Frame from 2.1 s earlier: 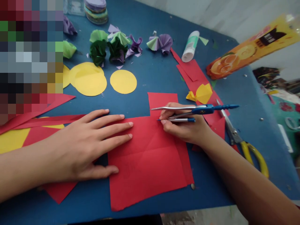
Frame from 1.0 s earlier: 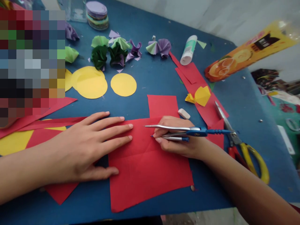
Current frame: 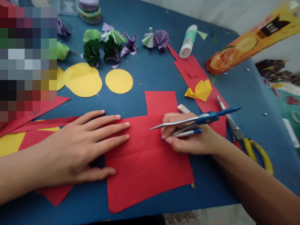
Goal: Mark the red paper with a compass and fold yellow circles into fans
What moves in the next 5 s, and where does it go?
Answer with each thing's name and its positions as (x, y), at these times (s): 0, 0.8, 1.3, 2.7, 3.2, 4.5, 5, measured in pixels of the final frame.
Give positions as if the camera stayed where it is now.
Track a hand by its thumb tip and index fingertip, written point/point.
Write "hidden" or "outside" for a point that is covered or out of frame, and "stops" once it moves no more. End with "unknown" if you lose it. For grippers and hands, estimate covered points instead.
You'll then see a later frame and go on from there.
blue and silver drawing compass: (196, 121) (197, 126) (198, 126) (192, 130) (203, 119) (198, 130) (201, 133)
left hand: (116, 167)/(128, 138) (115, 165)/(128, 138) (114, 166)/(128, 137) (110, 164)/(129, 137) stops
right hand: (166, 136)/(165, 140) (164, 129)/(168, 136) (164, 130)/(166, 136) (166, 142)/(166, 146) (164, 134)/(163, 138) (163, 135)/(165, 140) (164, 134)/(169, 140)

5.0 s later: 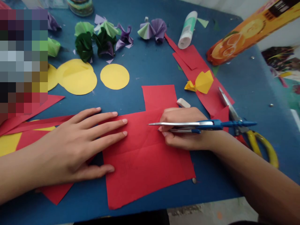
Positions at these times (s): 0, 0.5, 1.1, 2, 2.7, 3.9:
blue and silver drawing compass: (201, 126) (194, 139) (203, 131) (208, 126) (195, 132) (197, 134)
right hand: (163, 129)/(168, 135) (154, 140)/(160, 146) (161, 137)/(168, 143) (162, 130)/(169, 138) (158, 131)/(163, 139) (158, 133)/(164, 141)

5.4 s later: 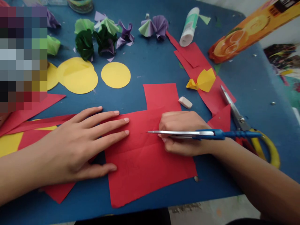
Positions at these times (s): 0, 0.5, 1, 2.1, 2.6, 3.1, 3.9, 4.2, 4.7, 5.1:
blue and silver drawing compass: (202, 134) (198, 140) (198, 140) (201, 139) (201, 130) (198, 131) (199, 132) (200, 131) (201, 132) (212, 122)
right hand: (159, 137)/(168, 144) (155, 139)/(163, 147) (154, 140)/(162, 145) (157, 138)/(164, 146) (159, 130)/(162, 136) (157, 129)/(160, 136) (158, 132)/(159, 136) (158, 130)/(161, 136) (158, 129)/(163, 137) (167, 128)/(171, 134)

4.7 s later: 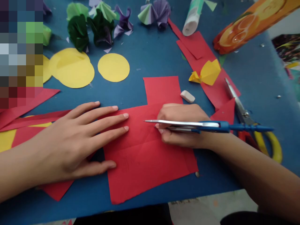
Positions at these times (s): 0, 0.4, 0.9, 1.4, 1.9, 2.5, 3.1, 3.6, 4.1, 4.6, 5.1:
blue and silver drawing compass: (206, 127) (218, 116) (209, 123) (209, 123) (212, 122) (214, 118) (211, 130) (212, 130) (213, 129) (214, 129) (216, 135)
left hand: (110, 154)/(128, 129) (112, 155)/(128, 130) (113, 155)/(128, 130) (116, 158)/(128, 130) (116, 156)/(128, 130) (116, 157)/(128, 131) (113, 155)/(127, 130) stops
right hand: (160, 125)/(165, 133) (169, 123)/(172, 129) (165, 124)/(167, 131) (166, 125)/(168, 132) (167, 125)/(169, 131) (168, 124)/(171, 129) (165, 130)/(172, 139) (166, 131)/(173, 140) (168, 131)/(174, 140) (168, 131)/(176, 139) (166, 133)/(175, 144)

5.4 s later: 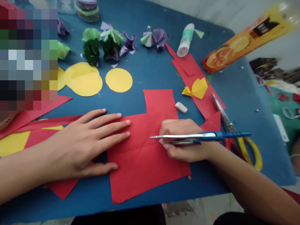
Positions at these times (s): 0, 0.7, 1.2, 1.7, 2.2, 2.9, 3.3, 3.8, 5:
blue and silver drawing compass: (200, 137) (198, 131) (193, 137) (194, 139) (195, 139) (198, 130) (188, 115) (176, 107) (171, 111)
creased red paper sheet: (144, 154) (144, 154) (144, 154) (144, 154) (144, 154) (144, 154) (144, 158) (138, 142) (137, 145)
left hand: (113, 160)/(129, 135) (116, 163)/(130, 136) (116, 162)/(130, 135) (117, 163)/(129, 136) (117, 165)/(129, 136) (116, 165)/(128, 137) (113, 147)/(130, 130) (96, 126)/(114, 116) (116, 193)/(139, 157)
right hand: (164, 140)/(168, 148) (169, 136)/(173, 145) (164, 138)/(172, 145) (165, 138)/(175, 146) (166, 137)/(179, 147) (170, 136)/(179, 144) (168, 109)/(165, 112) (187, 99)/(169, 89) (184, 98)/(169, 92)

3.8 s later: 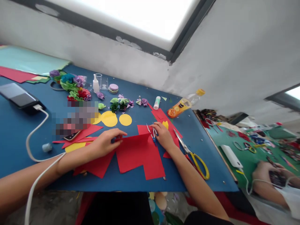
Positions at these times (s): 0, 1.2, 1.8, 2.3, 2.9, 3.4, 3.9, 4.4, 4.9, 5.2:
blue and silver drawing compass: (153, 135) (151, 137) (172, 131) (170, 128) (168, 129) (167, 129) (170, 132) (169, 150) (153, 151) (152, 149)
creased red paper sheet: (135, 150) (133, 155) (134, 154) (134, 154) (135, 155) (136, 157) (132, 153) (129, 151) stops
left hand: (119, 140)/(126, 136) (123, 176)/(135, 158) (125, 160)/(134, 147) (124, 156)/(132, 144) (121, 160)/(131, 159) (124, 168)/(135, 162) (121, 153)/(132, 150) (121, 147)/(132, 136) unknown
right hand: (157, 131)/(149, 126) (155, 131)/(149, 127) (162, 126)/(159, 123) (164, 123)/(156, 125) (157, 127)/(155, 125) (156, 128)/(153, 127) (159, 132)/(154, 131) (154, 153)/(151, 153) (144, 154)/(145, 157) (143, 152)/(145, 155)

